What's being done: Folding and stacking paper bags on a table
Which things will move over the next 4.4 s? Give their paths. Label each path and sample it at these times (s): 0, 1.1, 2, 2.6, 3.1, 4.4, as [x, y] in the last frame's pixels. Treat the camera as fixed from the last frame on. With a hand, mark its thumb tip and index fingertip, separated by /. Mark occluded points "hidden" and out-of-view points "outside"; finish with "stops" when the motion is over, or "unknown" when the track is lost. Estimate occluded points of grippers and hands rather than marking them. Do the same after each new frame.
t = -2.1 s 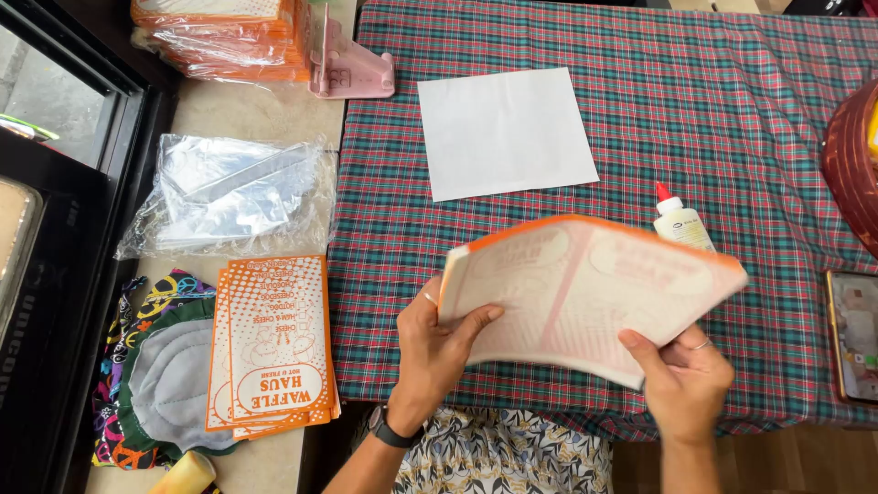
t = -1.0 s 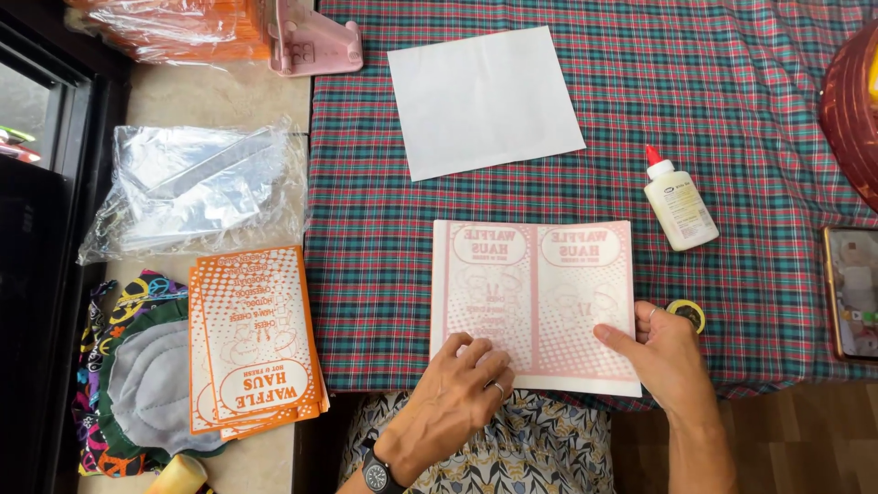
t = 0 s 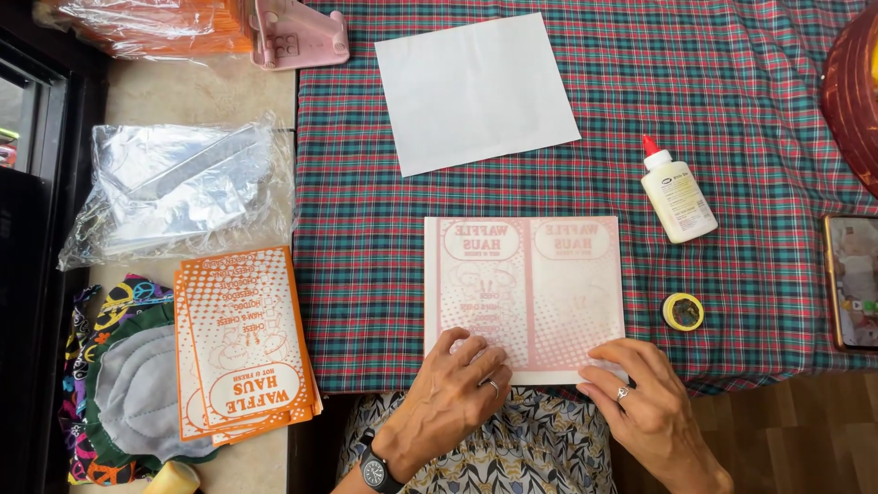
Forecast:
left hand: [515, 370]/[502, 373] [513, 379]/[498, 376] [498, 378]/[493, 371] [443, 389]/[431, 359] [444, 384]/[429, 372] [438, 354]/[423, 364]
right hand: [580, 382]/[585, 370] [537, 384]/[537, 368] [530, 373]/[534, 365] [531, 374]/[532, 365] [532, 370]/[535, 364] [530, 361]/[540, 358]

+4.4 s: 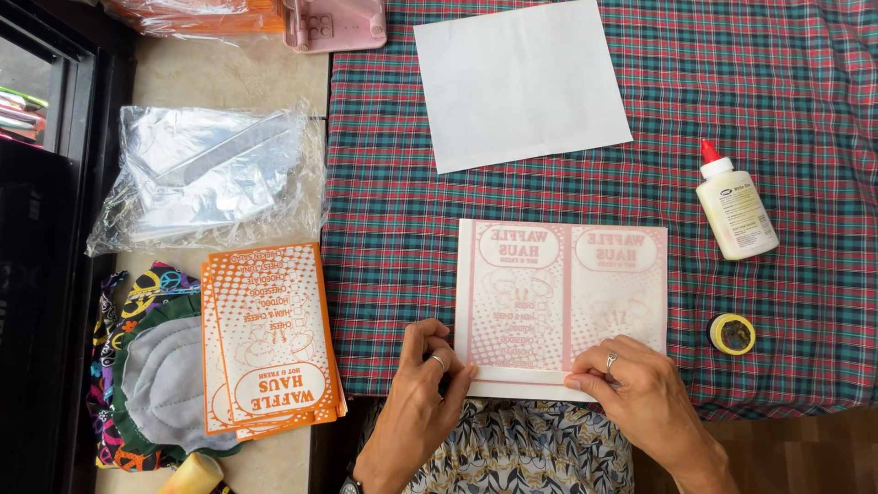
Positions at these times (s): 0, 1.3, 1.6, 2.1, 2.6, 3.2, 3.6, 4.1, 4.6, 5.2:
single orange-printed Waffle Haus bag sheet: [565, 306] [563, 305] [564, 306] [564, 306] [566, 308] [566, 308] [565, 307] [565, 306] [566, 307] [597, 362]
small round yellow cap: [733, 333] [733, 333] [733, 333] [733, 333] [733, 333] [733, 333] [733, 333] [733, 333] [634, 378] hidden
left hand: [471, 367]/[455, 377] [473, 398]/[498, 373] [492, 413]/[497, 370] [518, 419]/[552, 381] [515, 413]/[569, 377] [522, 415]/[570, 377] [522, 414]/[570, 378] [520, 412]/[566, 376] [526, 413]/[565, 375] [519, 415]/[556, 386]
right hand: [566, 379]/[577, 376] [566, 378]/[584, 378] [565, 378]/[583, 378] [574, 386]/[589, 379] [594, 384]/[607, 381] [622, 384]/[632, 386] [633, 384]/[645, 379] [663, 384]/[663, 370] [614, 399]/[631, 388] [611, 409]/[611, 400]

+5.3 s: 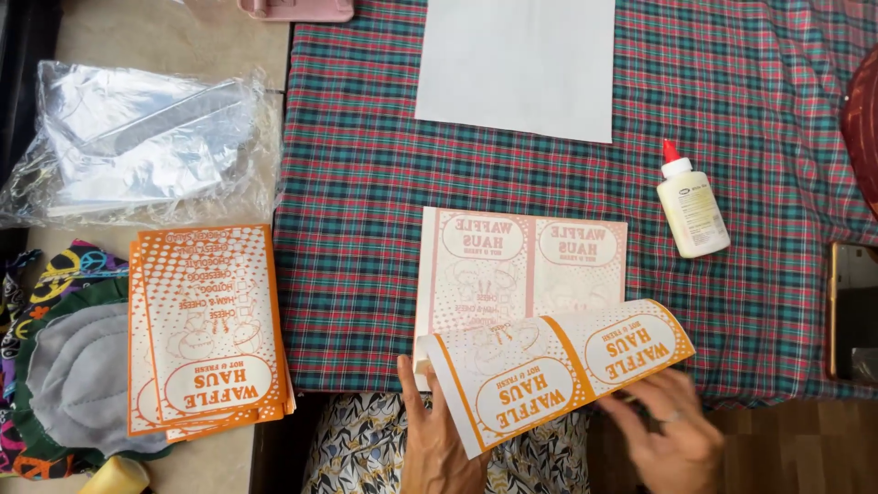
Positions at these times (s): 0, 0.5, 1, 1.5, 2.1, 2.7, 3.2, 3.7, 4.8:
single orange-printed Waffle Haus bag sheet: [556, 350] [566, 360] [553, 356] [531, 305] [527, 297] [527, 298] [530, 299] stops
small round yellow cap: hidden hidden hidden [492, 376] [438, 379] [396, 361] [372, 357] [374, 362] [596, 384]
left hand: [489, 412]/[518, 391] [468, 407]/[477, 374] [455, 418]/[481, 374] [497, 413]/[486, 364] [447, 400]/[427, 389] [402, 378]/[401, 357] [387, 371]/[382, 349] [392, 373]/[382, 356] [446, 373]/[459, 368]
right hand: [603, 397]/[617, 378] [587, 396]/[604, 379] [486, 388]/[504, 363] [511, 412]/[522, 384] [521, 392]/[522, 383] [520, 391]/[520, 387] [522, 392]/[521, 385] [518, 393]/[520, 382] [578, 400]/[596, 395]

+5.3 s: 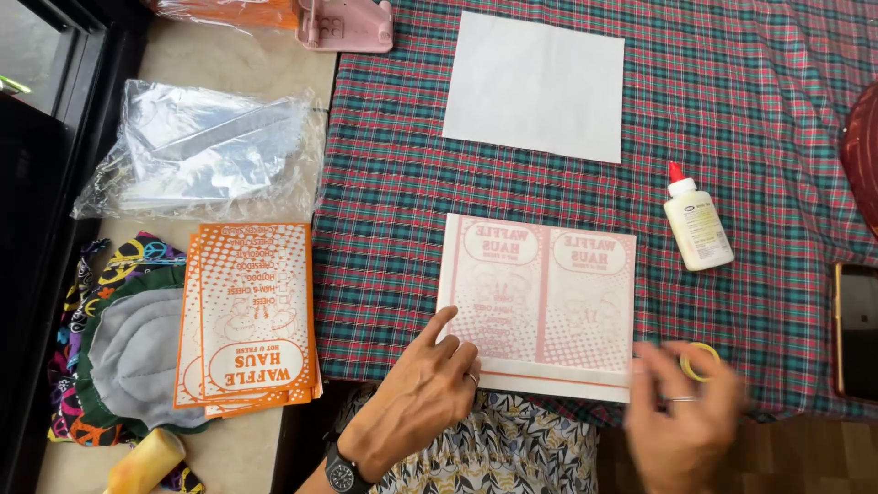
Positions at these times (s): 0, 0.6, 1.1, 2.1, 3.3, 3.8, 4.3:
single orange-printed Waffle Haus bag sheet: [540, 302] [537, 298] [524, 283] stops
left hand: [470, 359]/[453, 380] [470, 377]/[487, 321] [513, 372]/[512, 360] [548, 394]/[554, 387] [584, 374]/[555, 376] [578, 373]/[569, 353] [575, 374]/[572, 347]
right hand: [641, 356]/[645, 346] [520, 360]/[524, 357] [594, 346]/[596, 322] [594, 389]/[594, 373] [596, 380]/[602, 382] [595, 379]/[601, 382] [613, 400]/[609, 393]

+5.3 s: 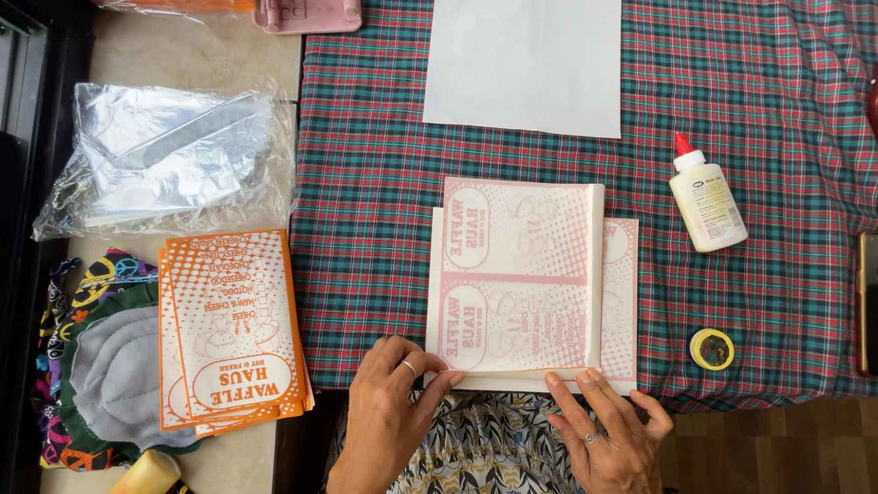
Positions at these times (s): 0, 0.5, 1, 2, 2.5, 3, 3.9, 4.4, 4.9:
single orange-printed Waffle Haus bag sheet: [520, 279] [520, 279] [517, 281] [525, 287] [522, 286] [533, 297] [521, 285] stops
small round yellow cap: [712, 349] [712, 349] [712, 349] [712, 349] [734, 356] [556, 402] [462, 376] [418, 364] hidden
left hand: [459, 372]/[438, 367] [452, 361]/[437, 368] [449, 367]/[434, 370] [475, 378]/[460, 364] [722, 385]/[754, 362] [563, 433]/[566, 409] [420, 386]/[412, 374] [430, 383]/[424, 363] [427, 386]/[433, 368]
right hand: [551, 412]/[553, 382] [548, 404]/[550, 379] [556, 397]/[548, 374] [567, 406]/[541, 386] [575, 410]/[551, 395] [566, 413]/[551, 391] [603, 413]/[577, 389] [615, 421]/[604, 381] [615, 421]/[591, 385]

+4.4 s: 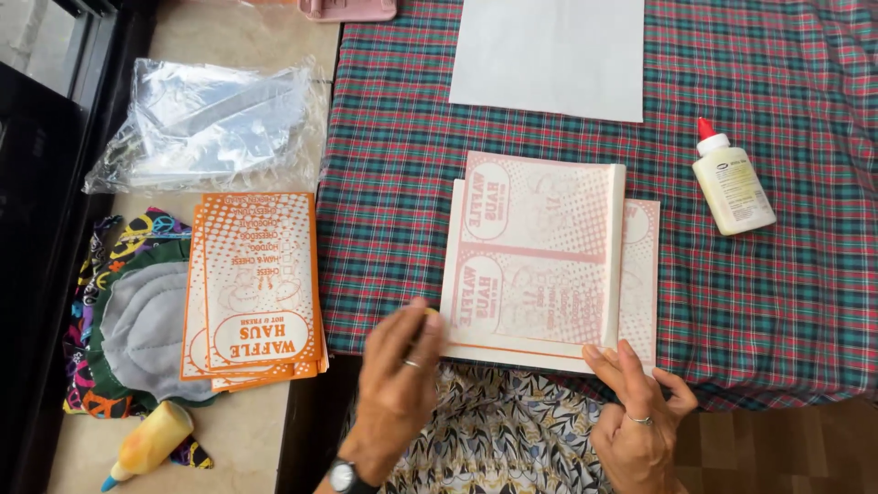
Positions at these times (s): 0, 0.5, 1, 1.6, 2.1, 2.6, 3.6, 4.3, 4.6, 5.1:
single orange-printed Waffle Haus bag sheet: [538, 254] [537, 255] [540, 255] [537, 255] [538, 254] [521, 269] [513, 278] [492, 353] [496, 359] [496, 360]
small round yellow cap: [431, 320] hidden hidden [560, 358] [665, 364] [668, 350] [733, 290] stops
left hand: [442, 344]/[437, 316] [439, 347]/[445, 320] [447, 353]/[465, 332] [548, 391]/[535, 354] [534, 379]/[528, 352] [542, 391]/[546, 386] [562, 377]/[584, 379] [567, 339]/[572, 297] [563, 331]/[573, 315] [554, 339]/[546, 322]
right hand: [633, 396]/[621, 347] [632, 397]/[607, 351] [634, 396]/[607, 350] [549, 393]/[561, 353] [642, 377]/[672, 359] [642, 360]/[663, 343] [685, 306]/[690, 300] [585, 383]/[575, 362] [591, 388]/[580, 360] [586, 412]/[592, 393]

